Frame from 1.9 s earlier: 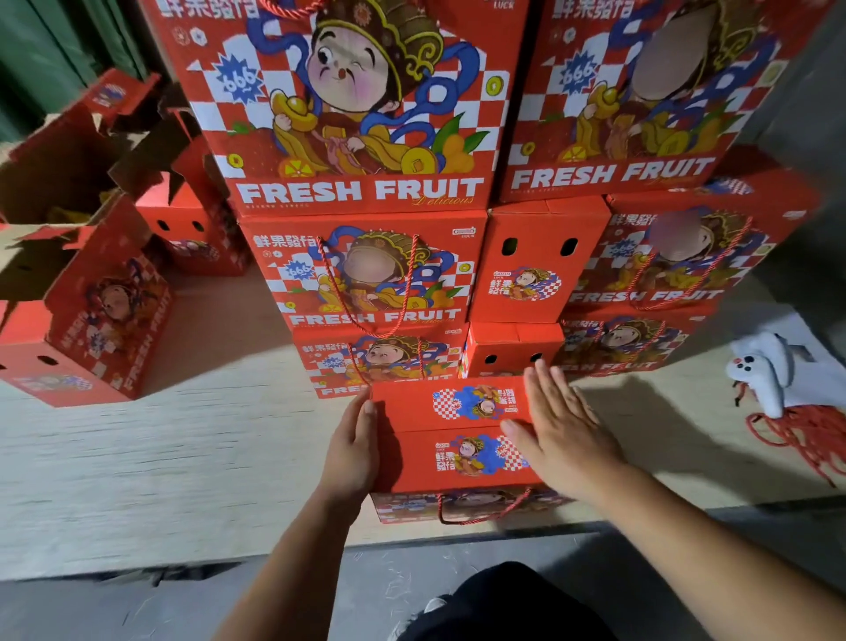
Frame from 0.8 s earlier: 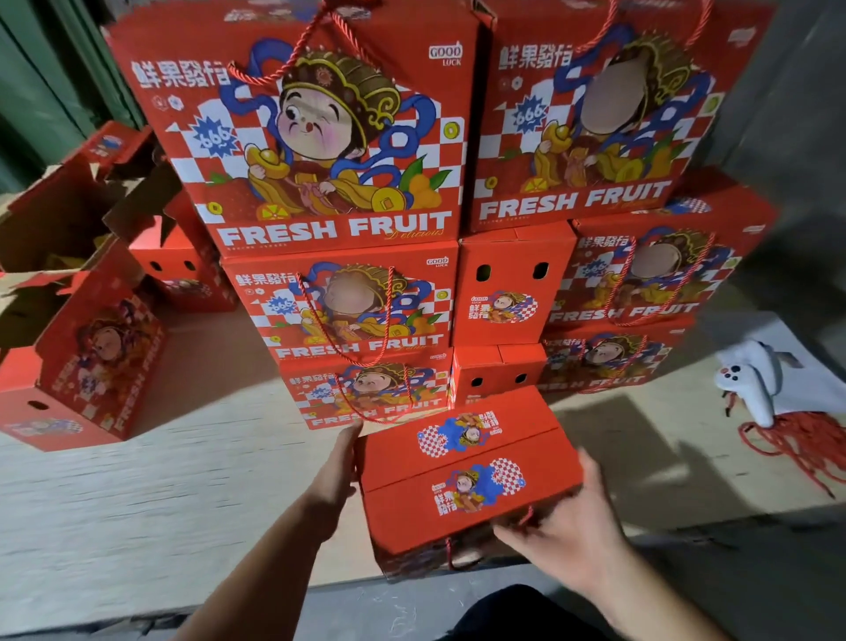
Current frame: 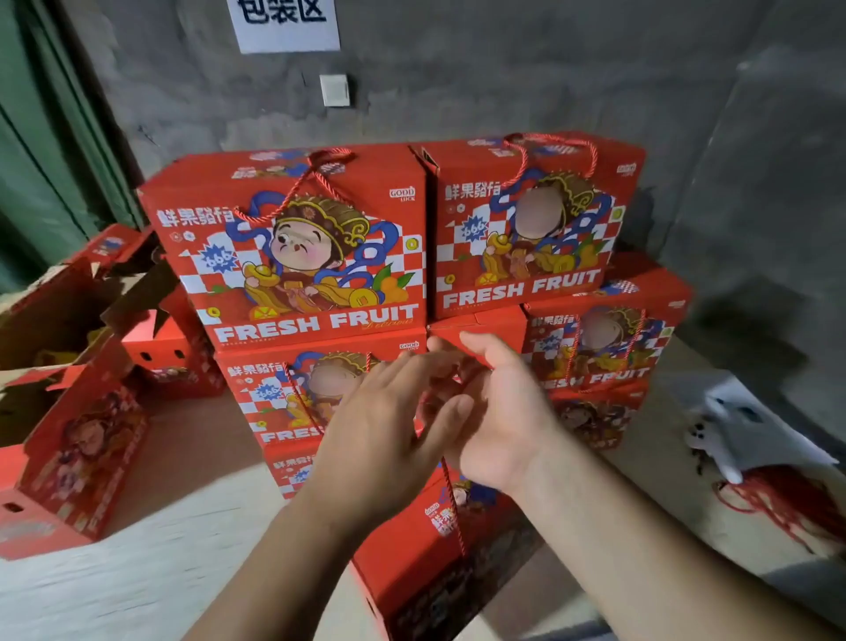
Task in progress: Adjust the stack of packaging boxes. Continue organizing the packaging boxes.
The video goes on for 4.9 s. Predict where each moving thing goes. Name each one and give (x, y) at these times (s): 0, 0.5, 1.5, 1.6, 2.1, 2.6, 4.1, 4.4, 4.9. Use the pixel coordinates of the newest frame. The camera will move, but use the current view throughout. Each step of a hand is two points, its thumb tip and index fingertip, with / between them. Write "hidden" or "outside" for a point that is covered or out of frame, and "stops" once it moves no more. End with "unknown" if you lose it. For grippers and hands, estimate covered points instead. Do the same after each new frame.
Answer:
red fruit gift box with rope handles: (443, 552) (464, 389) (542, 384) (579, 389) (822, 373) outside (682, 227) (662, 232) (666, 239)
left hand: (465, 395)/(459, 358) (403, 473)/(346, 395) (491, 459)/(490, 445) (535, 452)/(530, 443) (747, 369)/(697, 380) (807, 298)/(750, 327) (713, 247)/(641, 227) (704, 257)/(638, 239) (645, 381)/(657, 361)
right hand: (460, 332)/(437, 348) (426, 90)/(421, 107) (554, 205)/(538, 215) (603, 220)/(584, 230) outside outside (793, 191)/(759, 193) (755, 219)/(712, 229) (672, 374)/(660, 340)

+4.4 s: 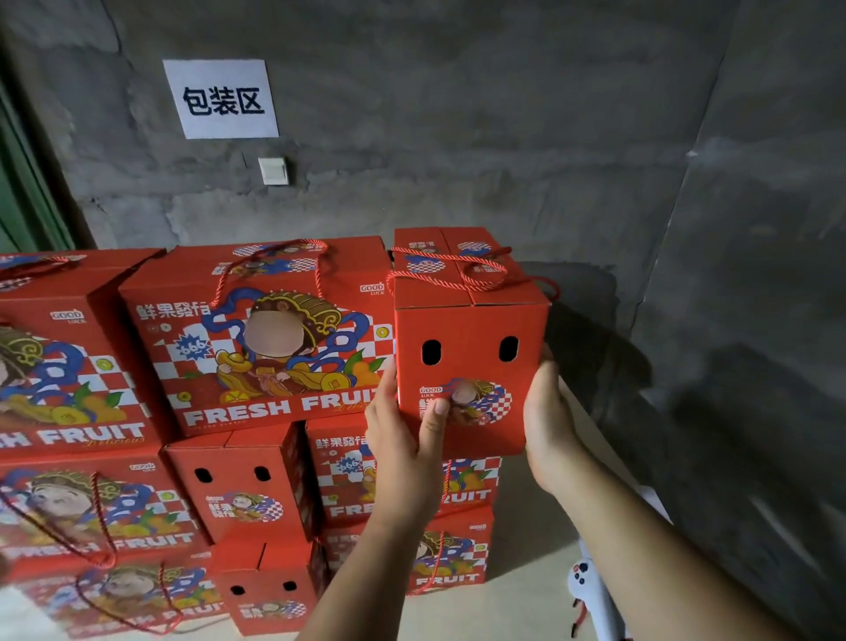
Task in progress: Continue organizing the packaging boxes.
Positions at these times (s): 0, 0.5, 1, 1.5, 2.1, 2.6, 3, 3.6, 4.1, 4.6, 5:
red fruit gift box with rope handles: (467, 346) (464, 366) stops
left hand: (443, 396)/(402, 361) (366, 547)/(379, 523) outside outside outside outside outside outside (53, 639)/(88, 616) (35, 635)/(55, 608) outside/(18, 639)
right hand: (540, 345)/(493, 353) (396, 541)/(405, 490) outside outside outside outside (34, 621)/outside (209, 615)/(217, 591) outside/(216, 594) outside outside

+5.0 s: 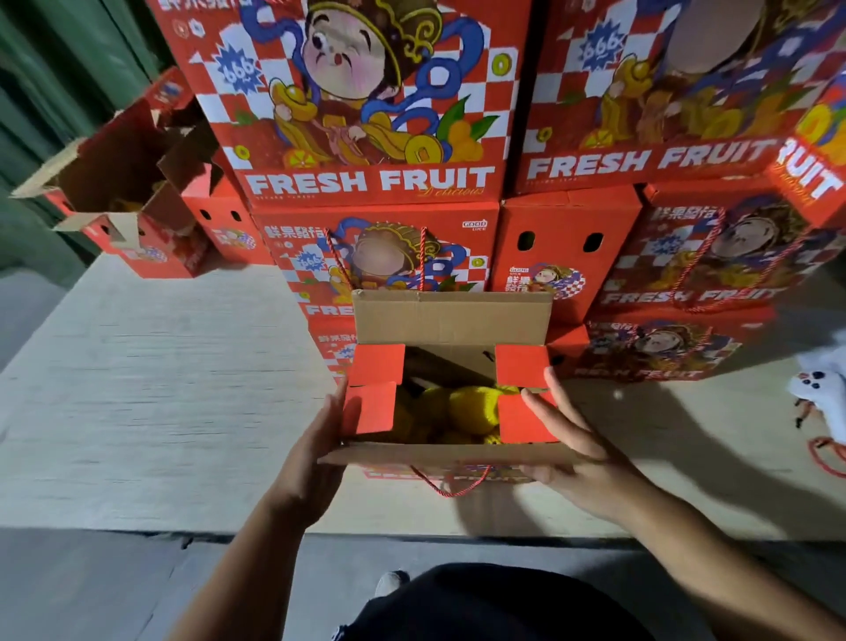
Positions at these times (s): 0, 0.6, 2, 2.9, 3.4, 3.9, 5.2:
left hand: (330, 392)/(352, 374) (380, 395)/(355, 386) (430, 385)/(414, 330) (383, 395)/(349, 366) (383, 359)/(393, 346) (424, 388)/(404, 370) (391, 377)/(378, 359)
right hand: (517, 468)/(522, 389) (553, 314)/(530, 340) (474, 423)/(504, 357) (466, 465)/(478, 395) (477, 473)/(484, 395) (445, 463)/(480, 394) (490, 393)/(521, 357)

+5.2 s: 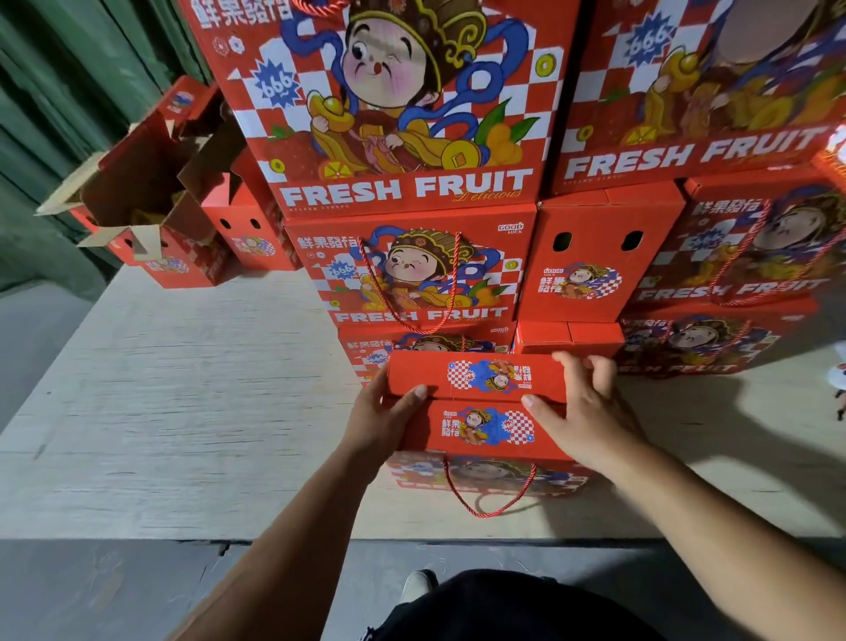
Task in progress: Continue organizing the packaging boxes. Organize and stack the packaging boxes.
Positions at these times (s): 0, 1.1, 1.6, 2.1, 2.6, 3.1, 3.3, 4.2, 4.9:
red fruit gift box with rope handles: (482, 420) (492, 415) (496, 422) (503, 417) (543, 420) (562, 422) (586, 413) (757, 396) (686, 431)
left hand: (426, 384)/(410, 365) (418, 380)/(413, 368) (413, 394)/(434, 391) (415, 391)/(435, 396) (423, 404)/(445, 407) (512, 359)/(483, 389) (536, 349)/(524, 369) (464, 387)/(474, 385) (483, 399)/(503, 396)
right hand: (527, 397)/(555, 359) (552, 381)/(584, 351) (555, 400)/(594, 352) (561, 402)/(594, 355) (599, 407)/(611, 355) (603, 452)/(582, 473) (622, 424)/(597, 434) (709, 210)/(686, 219) (681, 307)/(619, 323)

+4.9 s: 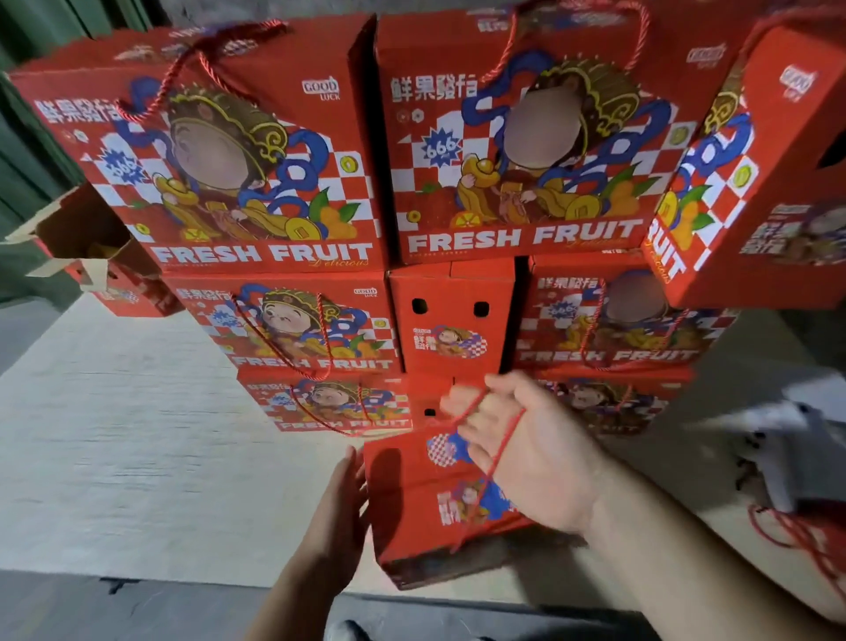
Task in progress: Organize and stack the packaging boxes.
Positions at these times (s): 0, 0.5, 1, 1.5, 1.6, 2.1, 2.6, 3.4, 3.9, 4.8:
red fruit gift box with rope handles: (456, 502) (479, 495) (476, 483) (322, 480) (280, 477) (116, 429) (199, 363) stops
red fruit gift box with rope handles: (99, 258) (99, 258) (99, 258) (99, 258) (99, 258) (99, 258) (99, 258) (99, 258) (96, 238) outside
left hand: (353, 450)/(384, 447) (374, 468)/(419, 469) (399, 458)/(402, 436) (203, 479)/(218, 450) (152, 481)/(167, 454) outside/(7, 399) (118, 342)/(125, 322) (112, 263)/(103, 237) (105, 267)/(107, 265) outside
right hand: (486, 378)/(442, 388) (555, 473)/(554, 463) (559, 487)/(558, 463) (375, 489)/(379, 440) (325, 485)/(339, 429) (142, 431)/(144, 392) (123, 363)/(158, 330) (123, 284)/(135, 255) (120, 310)/(113, 274) (7, 458)/(25, 447)

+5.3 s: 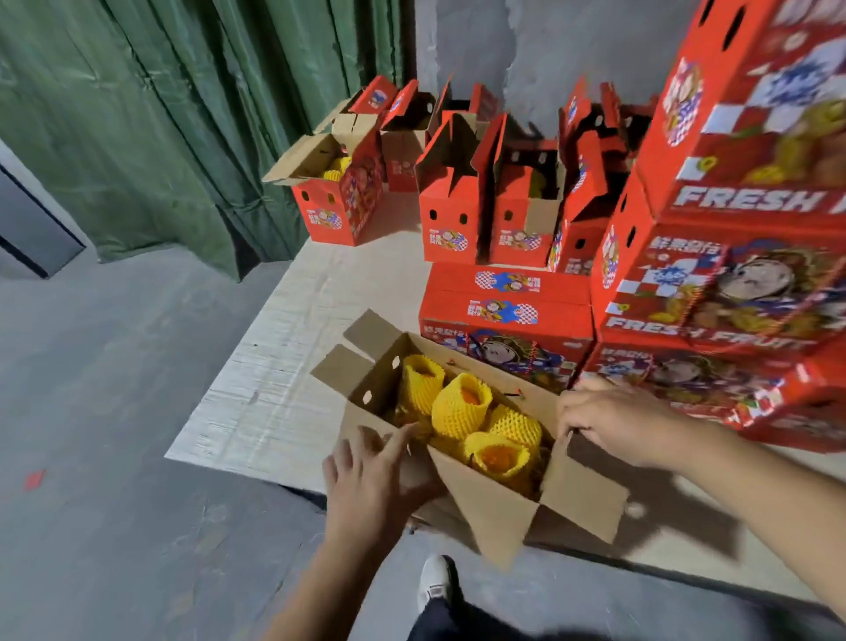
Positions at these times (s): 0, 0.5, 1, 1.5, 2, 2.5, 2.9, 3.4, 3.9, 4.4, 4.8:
red fruit gift box with rope handles: (465, 436) (687, 460) (841, 510) outside outside outside outside outside outside outside outside
left hand: (449, 488)/(415, 423) (615, 491)/(594, 455) (825, 538)/(766, 512) (768, 450)/(749, 451) (669, 400)/(696, 412) (762, 441)/(749, 400) (774, 433)/(743, 403) (794, 410)/(787, 399) (810, 437)/(729, 393) (804, 437)/(740, 400) (818, 458)/(755, 410)
right hand: (577, 428)/(560, 440) (805, 468)/(784, 464) outside outside outside outside outside outside outside outside outside

